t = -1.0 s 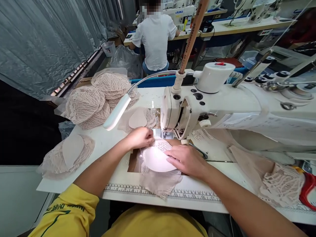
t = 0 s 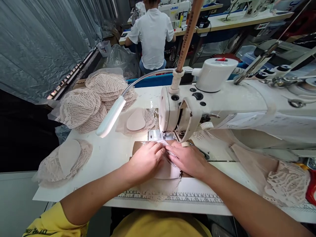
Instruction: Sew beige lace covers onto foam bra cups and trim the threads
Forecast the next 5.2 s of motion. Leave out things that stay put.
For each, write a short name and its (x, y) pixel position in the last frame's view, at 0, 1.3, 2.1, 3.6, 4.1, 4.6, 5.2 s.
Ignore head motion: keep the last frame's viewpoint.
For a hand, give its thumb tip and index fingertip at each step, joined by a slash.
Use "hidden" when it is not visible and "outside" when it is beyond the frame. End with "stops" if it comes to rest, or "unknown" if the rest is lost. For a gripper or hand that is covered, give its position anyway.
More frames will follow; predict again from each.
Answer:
foam bra cup with beige lace cover: (160, 169) (151, 159) (148, 156) (148, 142) (147, 137) (148, 136) (147, 135)
left hand: (163, 157)/(165, 150) (159, 152)/(163, 147) (158, 152)/(166, 147) (158, 144)/(164, 138) (157, 149)/(163, 143) (158, 150)/(163, 144) (157, 152)/(163, 146)
right hand: (171, 154)/(165, 148) (172, 147)/(166, 146) (175, 145)/(168, 143) (172, 145)/(166, 144) (171, 149)/(163, 145) (174, 148)/(164, 146) (175, 151)/(163, 148)

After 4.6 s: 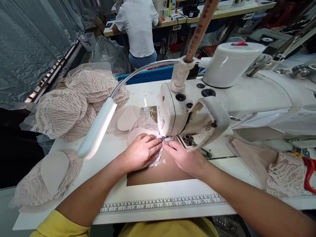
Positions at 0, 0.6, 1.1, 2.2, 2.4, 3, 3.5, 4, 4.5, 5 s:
left hand: (159, 153)/(163, 146) (158, 156)/(164, 148) (157, 159)/(163, 152) (159, 155)/(156, 158) (158, 155)/(155, 161) (159, 163)/(163, 160) (160, 163)/(164, 161) (160, 156)/(164, 149) (160, 153)/(163, 146) (159, 153)/(164, 146)
right hand: (175, 149)/(164, 147) (176, 153)/(163, 150) (175, 157)/(163, 157) (177, 161)/(163, 160) (177, 162)/(163, 161) (176, 164)/(164, 164) (176, 162)/(164, 160) (174, 160)/(165, 160) (176, 159)/(167, 160) (175, 151)/(166, 150)

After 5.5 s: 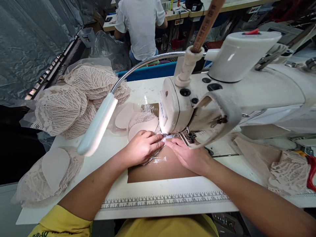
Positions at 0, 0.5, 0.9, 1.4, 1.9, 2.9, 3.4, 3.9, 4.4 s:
foam bra cup with beige lace cover: (145, 132) (144, 129) (143, 132) (146, 149) (145, 148) (143, 141) (142, 140) (140, 135) (137, 130)
left hand: (159, 150)/(165, 143) (157, 144)/(163, 139) (155, 142)/(160, 135) (160, 151)/(162, 142) (164, 152)/(166, 143) (162, 150)/(162, 142) (158, 148)/(163, 142) (157, 147)/(163, 141) (154, 142)/(159, 133)
right hand: (176, 147)/(168, 146) (177, 146)/(168, 145) (176, 145)/(170, 146) (175, 148)/(164, 144) (176, 149)/(166, 147) (177, 151)/(166, 148) (175, 155)/(165, 151) (171, 153)/(164, 148) (166, 153)/(161, 144)

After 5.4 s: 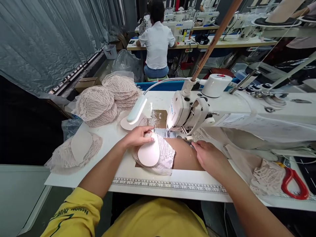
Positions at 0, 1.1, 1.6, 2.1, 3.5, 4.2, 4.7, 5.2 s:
foam bra cup with beige lace cover: (155, 154) (160, 154) (157, 146) (154, 143) (160, 155) (161, 166) stops
small dark thread snips: (192, 142) (174, 151) (171, 149) (173, 150) (176, 148) (178, 147) (175, 144) (177, 149)
left hand: (154, 140)/(154, 127) (165, 149)/(171, 144) (162, 143)/(170, 138) (161, 141)/(168, 138) (162, 150)/(161, 144) (167, 149)/(166, 146) (169, 150)/(166, 150) (170, 150)/(169, 151)
right hand: (200, 151)/(192, 143) (181, 152)/(169, 143) (180, 149)/(170, 140) (179, 150)/(170, 143) (176, 149)/(166, 141) (170, 147)/(169, 150) (177, 144)/(169, 141) (173, 150)/(168, 146)

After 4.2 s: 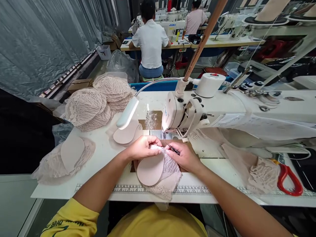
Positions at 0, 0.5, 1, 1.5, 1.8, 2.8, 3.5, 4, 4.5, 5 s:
foam bra cup with beige lace cover: (157, 171) (157, 170) (159, 172) (159, 173) (159, 174) (162, 173) (163, 172) (161, 168) (158, 160) (158, 163)
left hand: (163, 153)/(162, 149) (165, 153)/(162, 154) (166, 153)/(165, 154) (167, 155)/(164, 157) (167, 155)/(165, 158) (165, 150)/(160, 153) (159, 153)/(159, 148) (152, 143)/(151, 142) (156, 136)/(157, 136) (164, 150)/(164, 143)
right hand: (166, 150)/(166, 153) (173, 147)/(165, 144) (169, 153)/(164, 149) (168, 153)/(164, 151) (168, 152)/(164, 152) (167, 151)/(167, 156) (169, 151)/(170, 155) (170, 149)/(172, 154) (175, 151)/(167, 149) (173, 150)/(167, 146)

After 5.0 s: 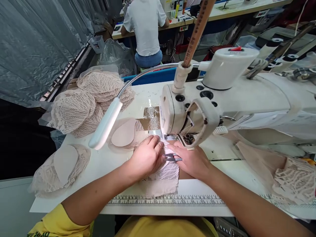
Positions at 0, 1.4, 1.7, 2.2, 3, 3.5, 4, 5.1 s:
foam bra cup with beige lace cover: (159, 170) (150, 154) (149, 148) (149, 146) (151, 170) (154, 182) (157, 185) (159, 191)
small dark thread snips: (173, 158) (173, 158) (172, 157) (171, 157) (177, 152) (174, 157) (168, 154) (168, 160)
left hand: (164, 155)/(164, 145) (164, 152)/(162, 149) (161, 148)/(161, 147) (162, 148)/(165, 145) (163, 166)/(160, 154) (161, 164)/(162, 153) (162, 162)/(161, 161) (166, 169)/(163, 168)
right hand: (176, 153)/(168, 148) (177, 154)/(168, 147) (177, 153)/(167, 144) (177, 153)/(167, 146) (172, 151)/(164, 147) (167, 159)/(160, 145) (170, 156)/(162, 149) (166, 161)/(162, 162)

